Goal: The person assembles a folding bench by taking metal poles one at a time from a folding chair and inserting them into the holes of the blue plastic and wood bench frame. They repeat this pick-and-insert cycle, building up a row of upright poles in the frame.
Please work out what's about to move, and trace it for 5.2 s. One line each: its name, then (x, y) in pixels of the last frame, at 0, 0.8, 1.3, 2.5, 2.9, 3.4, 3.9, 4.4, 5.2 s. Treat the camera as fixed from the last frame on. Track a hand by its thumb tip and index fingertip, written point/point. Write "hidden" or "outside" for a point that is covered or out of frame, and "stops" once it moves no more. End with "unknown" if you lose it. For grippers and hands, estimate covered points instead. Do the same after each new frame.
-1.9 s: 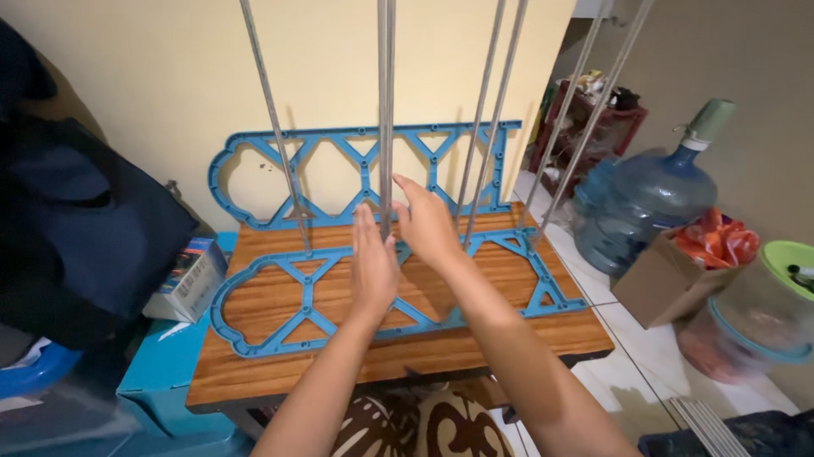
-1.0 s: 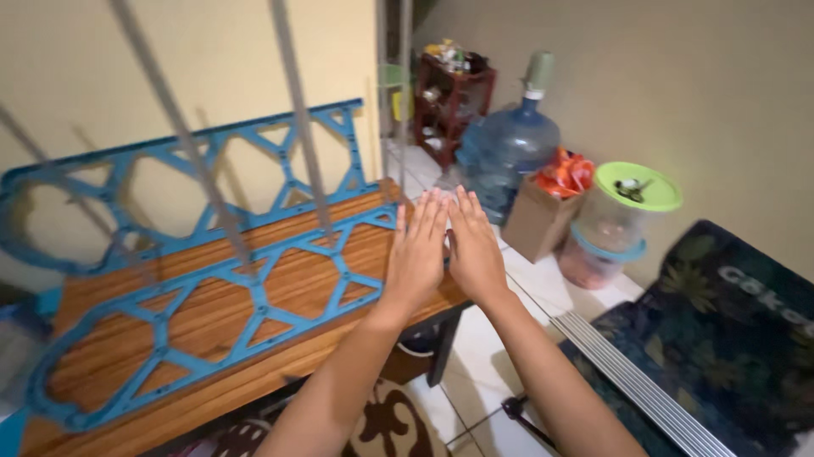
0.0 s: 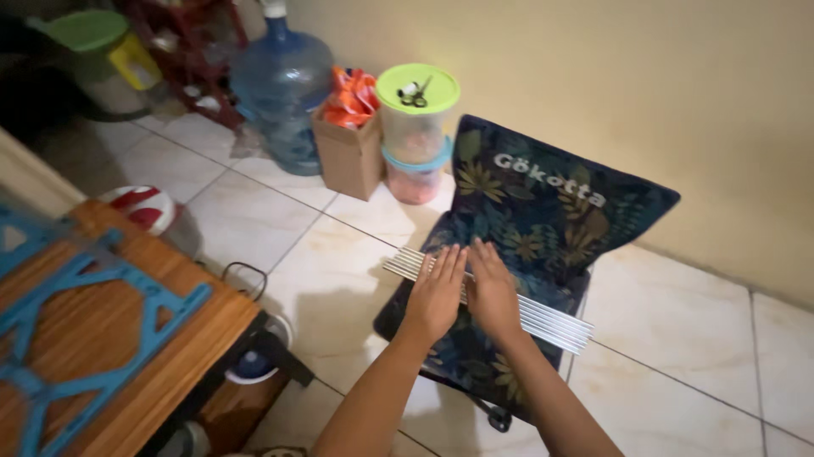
silver metal pole: hidden (487, 306) (473, 295) (5, 205) outside hidden outside outside outside
left hand: (457, 283)/(463, 250) (467, 322)/(469, 304) (452, 307)/(441, 272) (53, 259)/outside outside unknown
right hand: (471, 280)/(470, 249) (486, 309)/(488, 302) (473, 297)/(476, 291) (111, 250)/(113, 242) outside outside outside outside outside

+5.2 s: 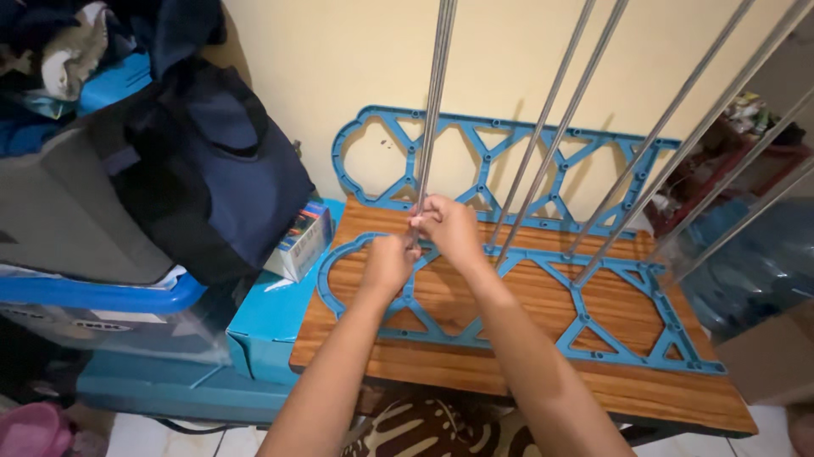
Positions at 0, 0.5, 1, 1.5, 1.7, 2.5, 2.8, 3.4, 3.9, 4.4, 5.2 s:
silver metal pole: (431, 127) (430, 123) (428, 111) (456, 148) stops
left hand: (416, 250)/(415, 246) (414, 252)/(413, 251) (417, 252)/(405, 240) (462, 245)/(458, 201) (519, 256)/(523, 209) outside outside outside outside outside outside
right hand: (415, 219)/(413, 214) (415, 221)/(413, 214) (410, 224)/(419, 209) (473, 243)/(480, 200) (528, 257)/(538, 211) outside outside outside outside outside outside

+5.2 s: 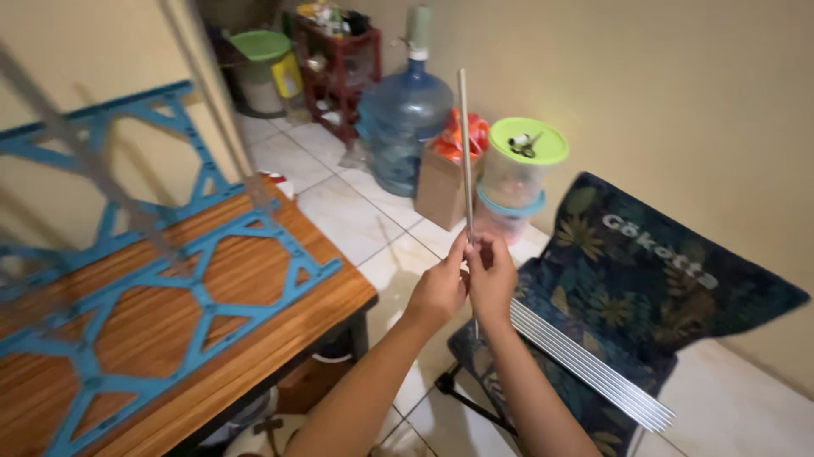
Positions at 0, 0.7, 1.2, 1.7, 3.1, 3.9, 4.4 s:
silver metal pole: (469, 203) (258, 109) (253, 78) (265, 74) (262, 70) (264, 94) (262, 114)
left hand: (465, 278)/(462, 231) (300, 221)/(267, 164) (294, 213)/(290, 201) (284, 213)/(283, 205) (284, 212)/(282, 202) (299, 212)/(296, 212) (297, 215)/(298, 215)
right hand: (469, 247)/(475, 239) (290, 180)/(293, 171) (266, 155)/(271, 145) (271, 150)/(276, 142) (271, 151)/(272, 142) (276, 175)/(273, 167) (271, 176)/(272, 171)

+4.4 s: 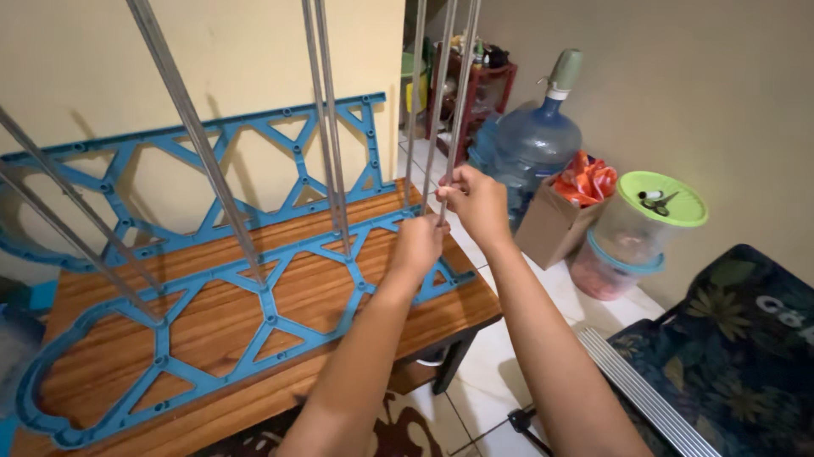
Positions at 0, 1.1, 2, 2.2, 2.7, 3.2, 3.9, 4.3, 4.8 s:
silver metal pole: hidden hidden (654, 427) (654, 427) (655, 428) (649, 377) (625, 187) (503, 131) (392, 113)
left hand: (445, 225)/(445, 225) (570, 273)/(580, 230) (648, 411)/(660, 390) (632, 424)/(638, 409) (619, 430)/(628, 412) (628, 384)/(636, 344) (580, 288)/(595, 235) (474, 238)/(468, 193) (375, 247)/(375, 227)
right hand: (442, 187)/(443, 182) (581, 281)/(593, 239) (669, 422)/(683, 395) (663, 432)/(666, 420) (659, 432)/(663, 427) (656, 397)/(659, 394) (601, 245)/(609, 240) (480, 188)/(490, 182) (375, 192)/(383, 182)

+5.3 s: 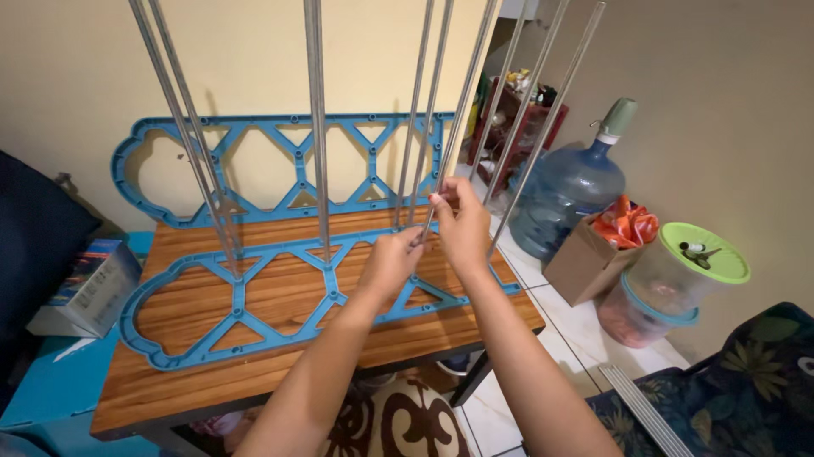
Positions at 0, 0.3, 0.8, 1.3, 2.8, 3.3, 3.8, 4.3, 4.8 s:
silver metal pole: (454, 131) (456, 136) (456, 143) (453, 150) (433, 144) stops
left hand: (425, 246)/(425, 231) (425, 246)/(426, 228) (429, 249)/(428, 235) (431, 248)/(428, 240) (537, 249)/(546, 212) (676, 354)/(698, 327) (672, 443)/(692, 426) outside (658, 450)/(674, 418)
right hand: (434, 196)/(441, 188) (435, 195)/(444, 188) (436, 200)/(441, 188) (434, 212)/(432, 206) (542, 245)/(551, 208) (685, 357)/(703, 329) (708, 455)/(712, 435) outside outside

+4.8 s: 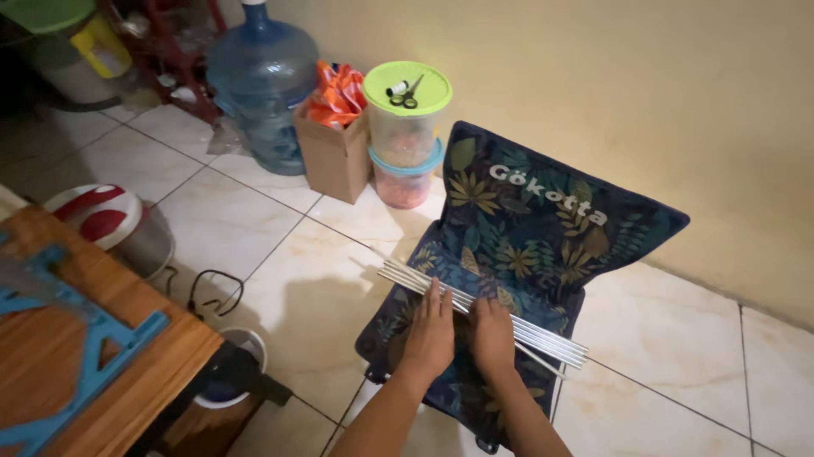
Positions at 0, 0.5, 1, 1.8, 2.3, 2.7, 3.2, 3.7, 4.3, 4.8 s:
silver metal pole: (464, 317) (391, 221) (148, 149) outside outside outside outside outside outside hidden
left hand: (446, 328)/(446, 289) (401, 305)/(387, 245) (222, 311)/(142, 241) outside outside outside outside outside outside outside
right hand: (474, 317)/(475, 311) (404, 259)/(410, 250) (203, 244)/(204, 231) outside outside outside outside outside outside outside

